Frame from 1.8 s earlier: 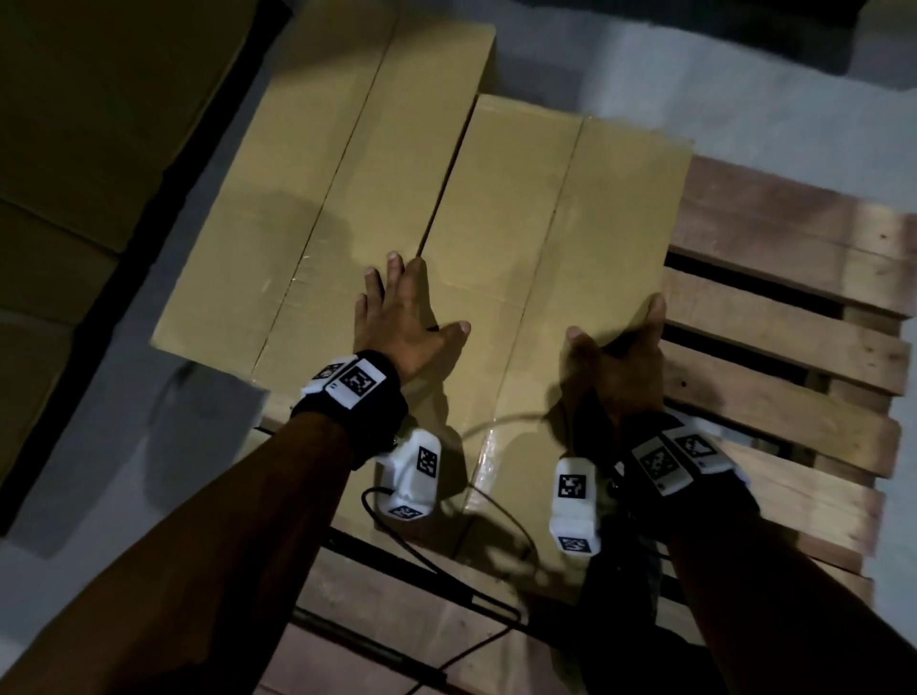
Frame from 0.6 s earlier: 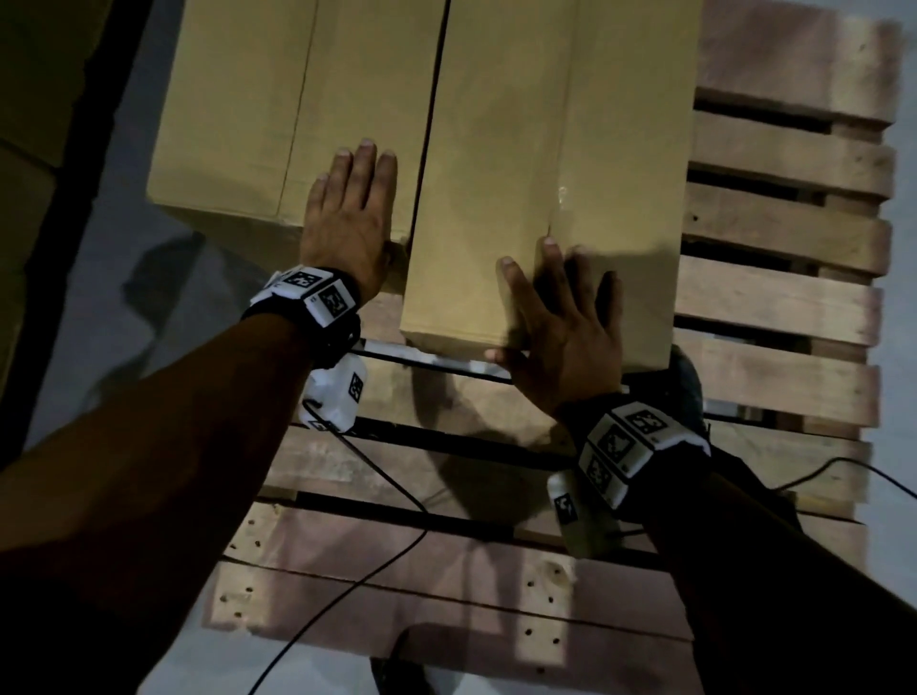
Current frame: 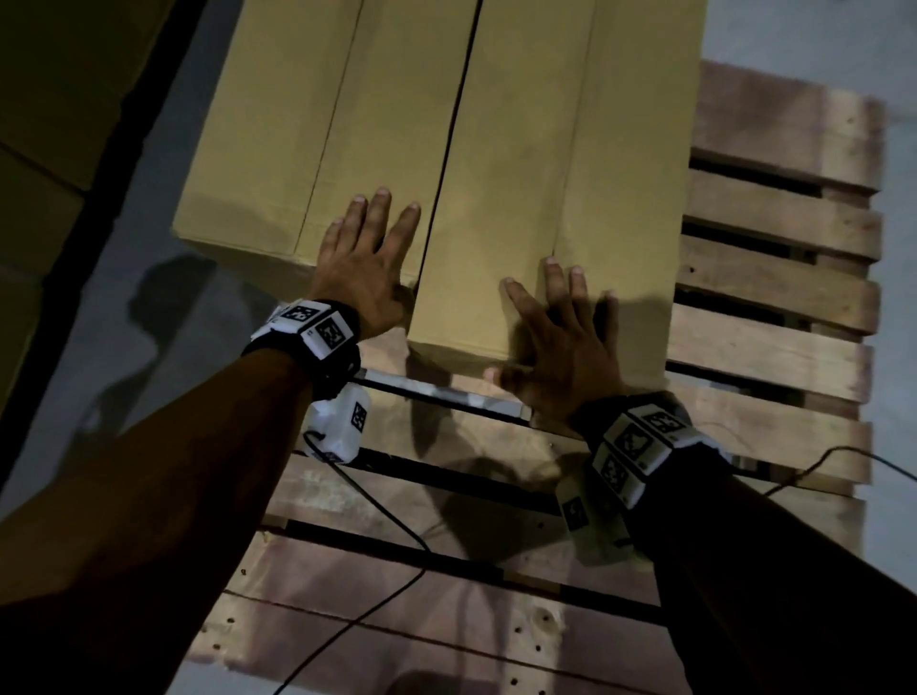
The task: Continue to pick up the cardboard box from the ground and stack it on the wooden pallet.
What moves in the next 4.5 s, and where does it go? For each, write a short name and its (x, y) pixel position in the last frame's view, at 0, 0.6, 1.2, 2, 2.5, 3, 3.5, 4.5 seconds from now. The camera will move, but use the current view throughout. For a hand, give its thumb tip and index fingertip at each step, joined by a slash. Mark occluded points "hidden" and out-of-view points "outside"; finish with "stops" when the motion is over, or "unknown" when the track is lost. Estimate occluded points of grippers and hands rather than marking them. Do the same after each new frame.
plain cardboard box: (566, 186) (583, 147) (608, 149) (603, 122) (590, 114) (589, 119) (580, 106) (592, 107)
left hand: (405, 292)/(406, 199) (478, 200)/(430, 165) (538, 168)/(446, 126) (531, 144)/(440, 100) (475, 198)/(440, 142) (417, 320)/(389, 219) (427, 302)/(392, 217) (379, 281)/(434, 211)
right hand: (484, 369)/(509, 278) (616, 172)/(690, 190) (625, 185)/(696, 193) (617, 161)/(692, 166) (598, 194)/(664, 147) (485, 338)/(518, 229) (486, 316)/(508, 222) (590, 226)/(676, 202)

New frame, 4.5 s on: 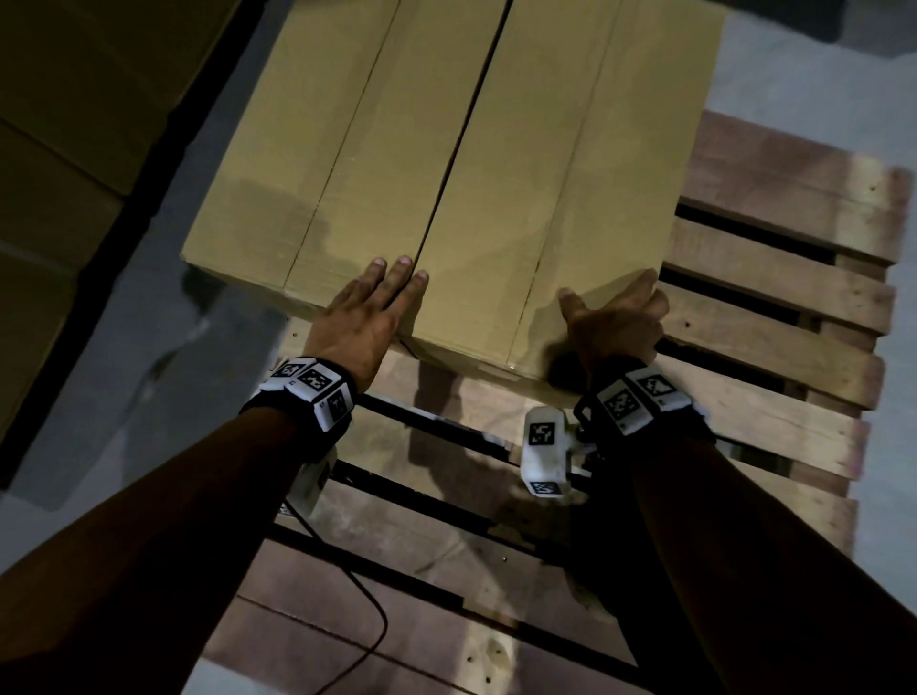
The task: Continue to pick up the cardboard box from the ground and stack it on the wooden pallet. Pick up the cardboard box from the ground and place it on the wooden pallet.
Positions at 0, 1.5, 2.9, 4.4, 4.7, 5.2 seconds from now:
plain cardboard box: (566, 186) (548, 216) stops

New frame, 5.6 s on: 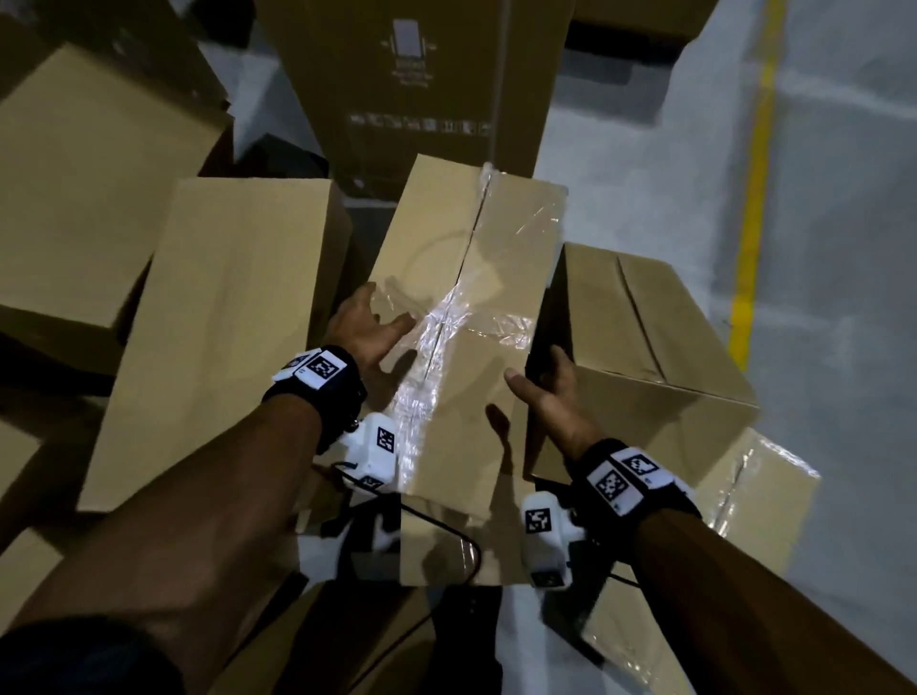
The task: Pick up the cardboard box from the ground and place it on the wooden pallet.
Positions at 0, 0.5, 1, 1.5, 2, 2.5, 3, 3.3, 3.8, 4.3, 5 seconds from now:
cardboard box with shiny clear tape: (451, 322) (452, 338) (449, 336) (456, 341) (472, 406) outside outside hidden hidden hidden hidden
left hand: (417, 313)/(373, 286) (424, 290)/(389, 246) (430, 292)/(390, 241) (420, 324)/(342, 253) outside unknown
right hand: (511, 376)/(556, 350) (472, 320)/(541, 292) (476, 324)/(549, 295) (505, 379)/(593, 301) outside unknown

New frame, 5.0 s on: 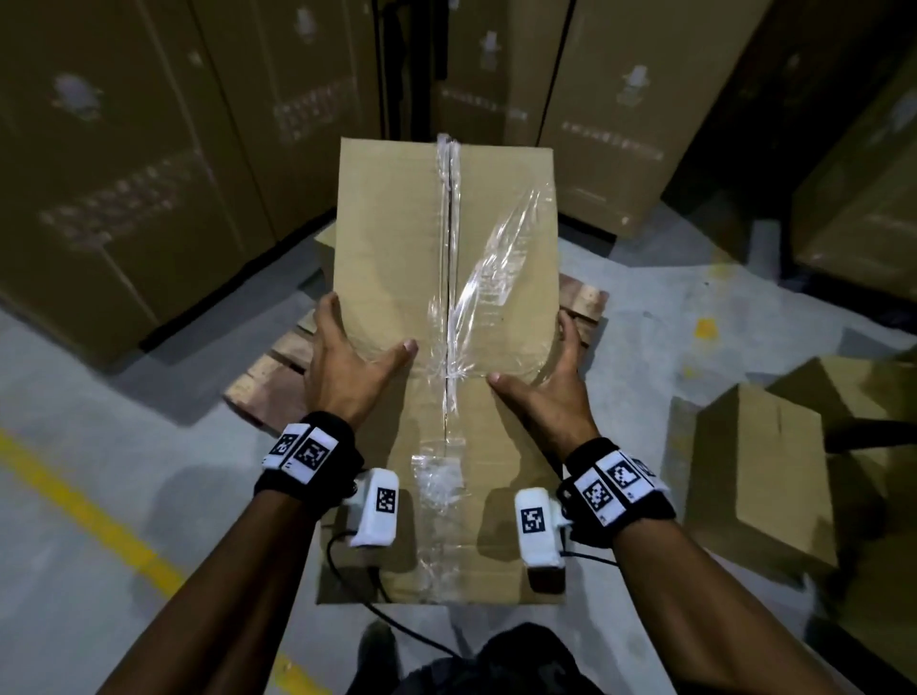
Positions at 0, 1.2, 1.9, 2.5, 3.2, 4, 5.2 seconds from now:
cardboard box with shiny clear tape: (447, 365) (450, 278) (440, 288) (475, 305) (488, 323) (493, 309) (500, 296)
left hand: (414, 344)/(337, 296) (416, 215)/(381, 177) (413, 222)/(400, 194) (465, 258)/(445, 231) (484, 287)/(464, 267) (488, 279)/(467, 265) (496, 262)/(481, 246)
right hand: (491, 378)/(565, 309) (452, 241)/(525, 220) (427, 238)/(496, 236) (493, 280)/(540, 279) (509, 305)/(542, 307) (511, 298)/(542, 298) (523, 278)/(552, 276)

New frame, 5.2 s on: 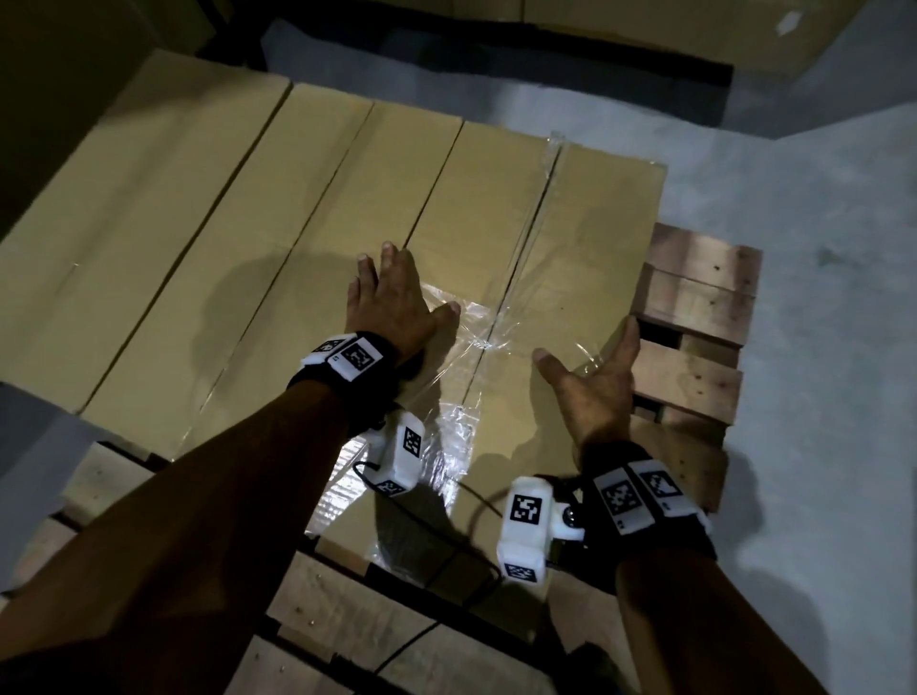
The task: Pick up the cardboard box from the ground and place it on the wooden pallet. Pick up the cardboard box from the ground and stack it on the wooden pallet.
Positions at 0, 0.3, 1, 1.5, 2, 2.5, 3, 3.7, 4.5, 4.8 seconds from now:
cardboard box with shiny clear tape: (490, 344) (498, 339) (508, 336) (502, 348) stops
left hand: (454, 302)/(401, 249) (377, 370)/(376, 337) (287, 501)/(297, 432) (258, 530)/(283, 456) outside unknown
right hand: (543, 350)/(635, 316) (514, 425)/(588, 371) (425, 577)/(471, 492) (445, 591)/(485, 520) unknown

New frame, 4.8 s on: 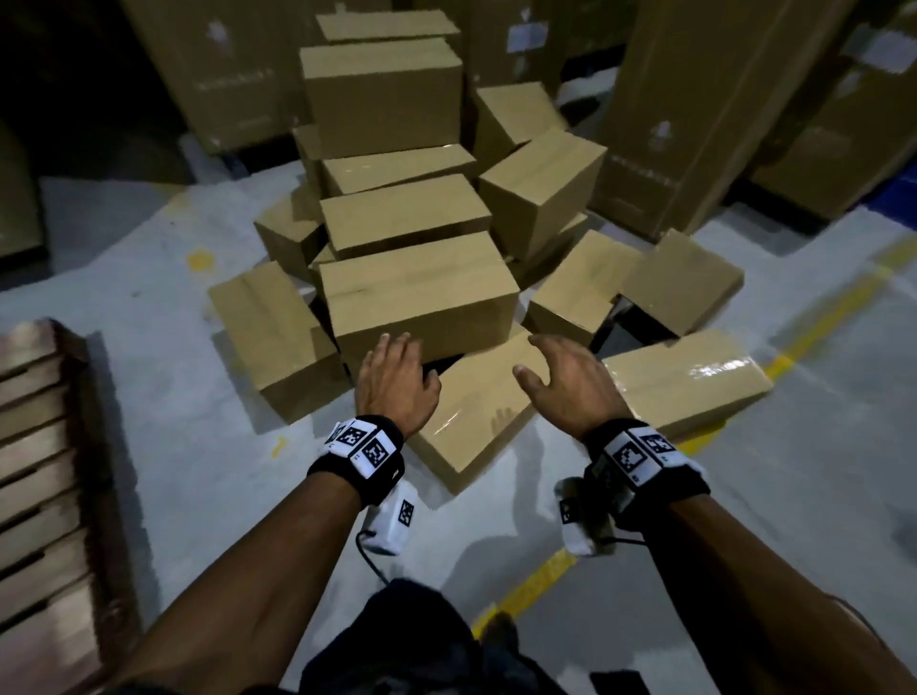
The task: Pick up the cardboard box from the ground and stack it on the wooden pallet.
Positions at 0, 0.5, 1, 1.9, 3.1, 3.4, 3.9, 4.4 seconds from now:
long cardboard box with centre seam: (420, 297) (420, 297) (420, 297) (413, 299) (427, 301) (439, 345) (377, 510) (92, 594)
left hand: (430, 371)/(413, 339) (447, 279)/(427, 263) (418, 265)/(395, 266) (413, 286)/(388, 323) (430, 299)/(386, 324) (447, 343)/(381, 385) (393, 578)/outside outside
right hand: (516, 370)/(533, 342) (505, 248)/(508, 227) (479, 209)/(475, 198) (431, 261)/(410, 240) (455, 260)/(429, 221) (480, 297)/(451, 237) (424, 458)/(362, 362) (121, 529)/(48, 425)

